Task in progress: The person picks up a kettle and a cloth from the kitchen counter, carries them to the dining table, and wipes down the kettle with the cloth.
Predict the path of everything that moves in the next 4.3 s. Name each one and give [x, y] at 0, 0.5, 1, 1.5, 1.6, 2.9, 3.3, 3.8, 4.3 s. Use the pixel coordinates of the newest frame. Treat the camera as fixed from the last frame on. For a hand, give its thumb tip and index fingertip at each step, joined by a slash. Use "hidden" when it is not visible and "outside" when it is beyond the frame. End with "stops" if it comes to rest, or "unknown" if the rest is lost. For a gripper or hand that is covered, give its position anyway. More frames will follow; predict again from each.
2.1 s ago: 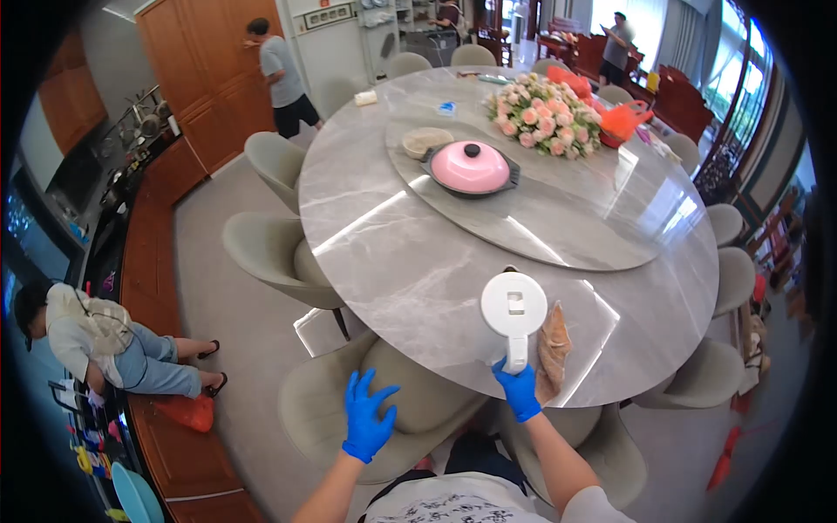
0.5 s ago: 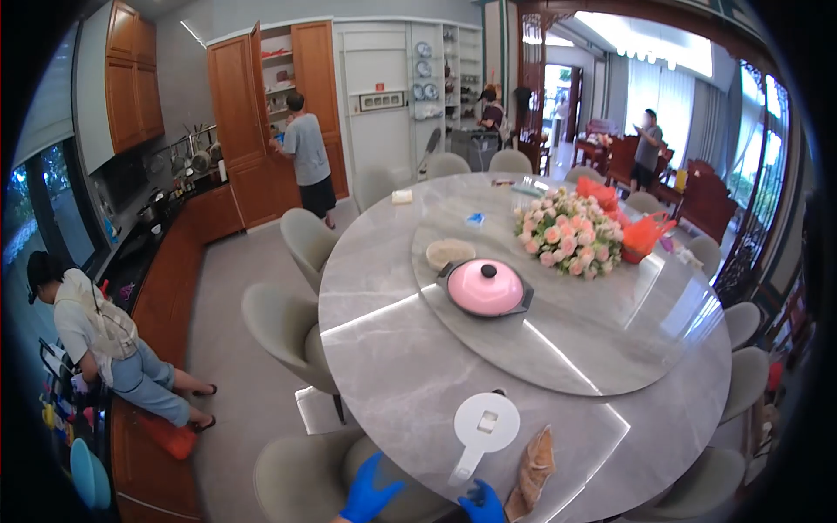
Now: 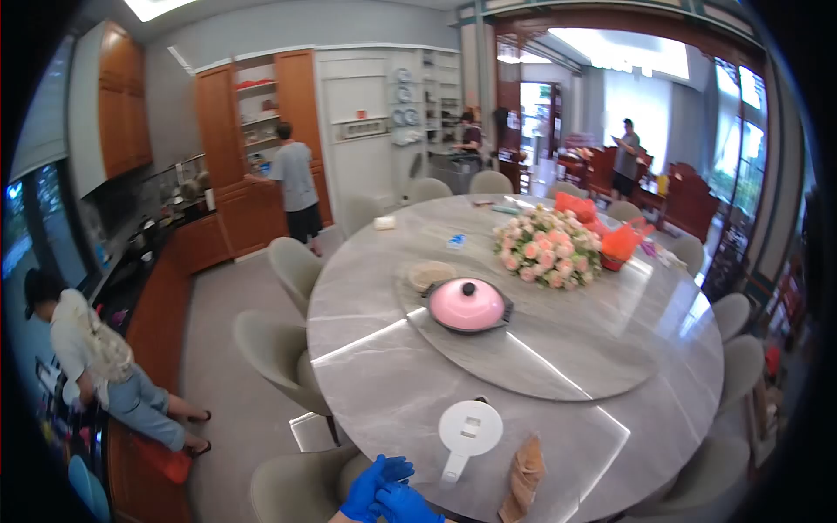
left hand: [381, 463]/[404, 462] [341, 461]/[362, 452] [326, 468]/[331, 455] [251, 450]/[280, 445] [285, 450]/[306, 446] [302, 448]/[322, 439] [288, 460]/[319, 456] [289, 469]/[294, 469] [305, 472]/[318, 464]
right hand: [378, 503]/[366, 497] [347, 517]/[342, 515] [339, 508]/[334, 505] outside/[314, 521] [329, 521]/[318, 516] outside/[330, 519] outside/[327, 516] outside outside

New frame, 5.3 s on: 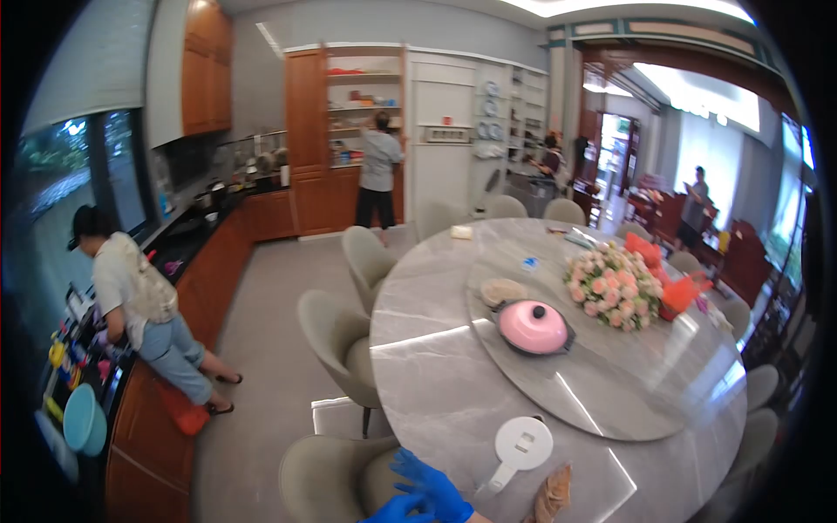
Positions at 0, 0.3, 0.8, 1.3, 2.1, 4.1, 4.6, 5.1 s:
left hand: [432, 518]/[439, 505] [440, 516]/[447, 507] [398, 507]/[402, 503] [431, 496]/[422, 460] [401, 491]/[400, 471] unknown
right hand: [413, 481]/[400, 463] [432, 478]/[418, 472] [620, 400]/[628, 391] [423, 501]/[418, 493] [398, 522]/[397, 509] unknown

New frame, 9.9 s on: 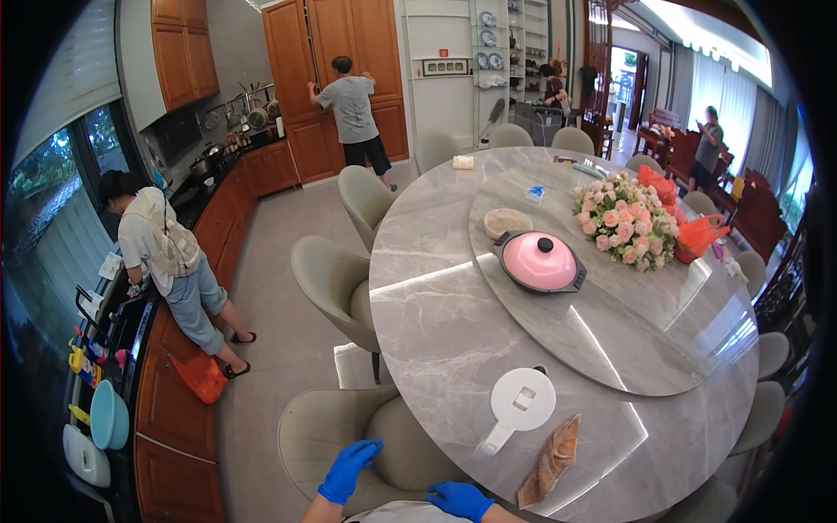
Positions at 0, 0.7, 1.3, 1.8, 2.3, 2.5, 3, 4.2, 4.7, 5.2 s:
brown cloth: [553, 460] [553, 460] [553, 460] [553, 460] [552, 459] [549, 459] [544, 459] [513, 437] stops
left hand: [372, 448]/[381, 443] [370, 448]/[379, 443] [375, 449]/[383, 443] [395, 451]/[399, 442] [480, 466]/[470, 437] [500, 458]/[489, 426] [497, 442]/[489, 427] [482, 417]/[484, 395] [480, 421]/[478, 394] [475, 431]/[473, 418]

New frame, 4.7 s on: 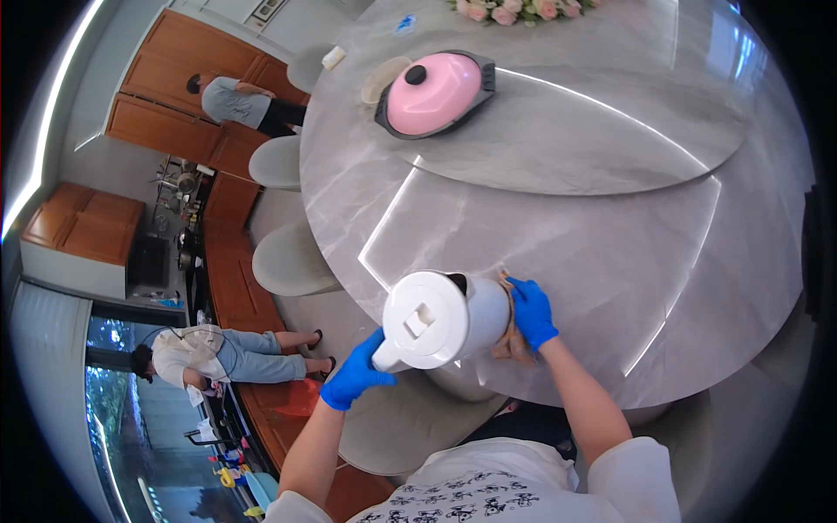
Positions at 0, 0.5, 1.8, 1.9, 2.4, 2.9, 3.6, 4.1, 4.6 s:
white electric kettle: [443, 318] [437, 320] [435, 321] [434, 321] [419, 325] [421, 320] [435, 324] [423, 329] [417, 338]
brown cloth: [511, 329] [513, 326] [511, 330] [512, 328] [549, 301] stops
left hand: [398, 375]/[396, 331] [396, 390]/[410, 360] [395, 388]/[413, 367] [394, 387]/[413, 367] [416, 386]/[391, 328] [423, 386]/[402, 346] [418, 386]/[384, 340] [420, 390]/[390, 335] [336, 369]/[374, 352]
right hand: [515, 290]/[510, 279] [513, 295]/[509, 283] [512, 296]/[507, 283] [512, 295]/[508, 283] [449, 337]/[450, 319] [376, 379]/[368, 347] [401, 373]/[393, 337] [406, 364]/[420, 327] [548, 337]/[554, 318]

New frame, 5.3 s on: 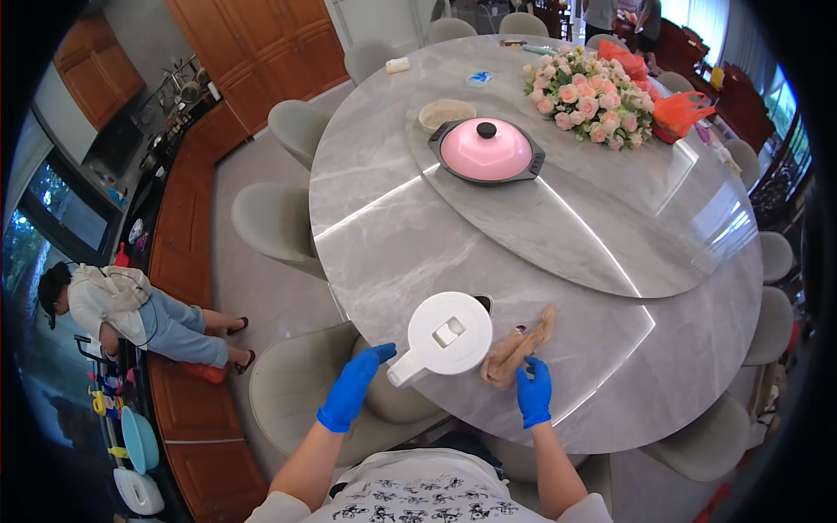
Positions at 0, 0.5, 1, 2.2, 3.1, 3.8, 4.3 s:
white electric kettle: [449, 335] [462, 337] [454, 330] [474, 308] [447, 313] [485, 317] [483, 317]
brown cloth: [518, 348] [519, 342] [540, 338] [499, 302] [504, 328] [487, 312] [485, 325]
left hand: [375, 358]/[391, 348] [427, 383]/[417, 362] [403, 348]/[405, 329] [440, 359]/[443, 342] [426, 253]/[415, 254] [482, 293]/[488, 269] [481, 301]/[486, 246]
right hand: [519, 372]/[528, 358] [505, 344]/[530, 327] [526, 349]/[541, 337] [498, 325]/[502, 309] [513, 323]/[507, 314] [481, 323]/[477, 320] [486, 323]/[480, 319]

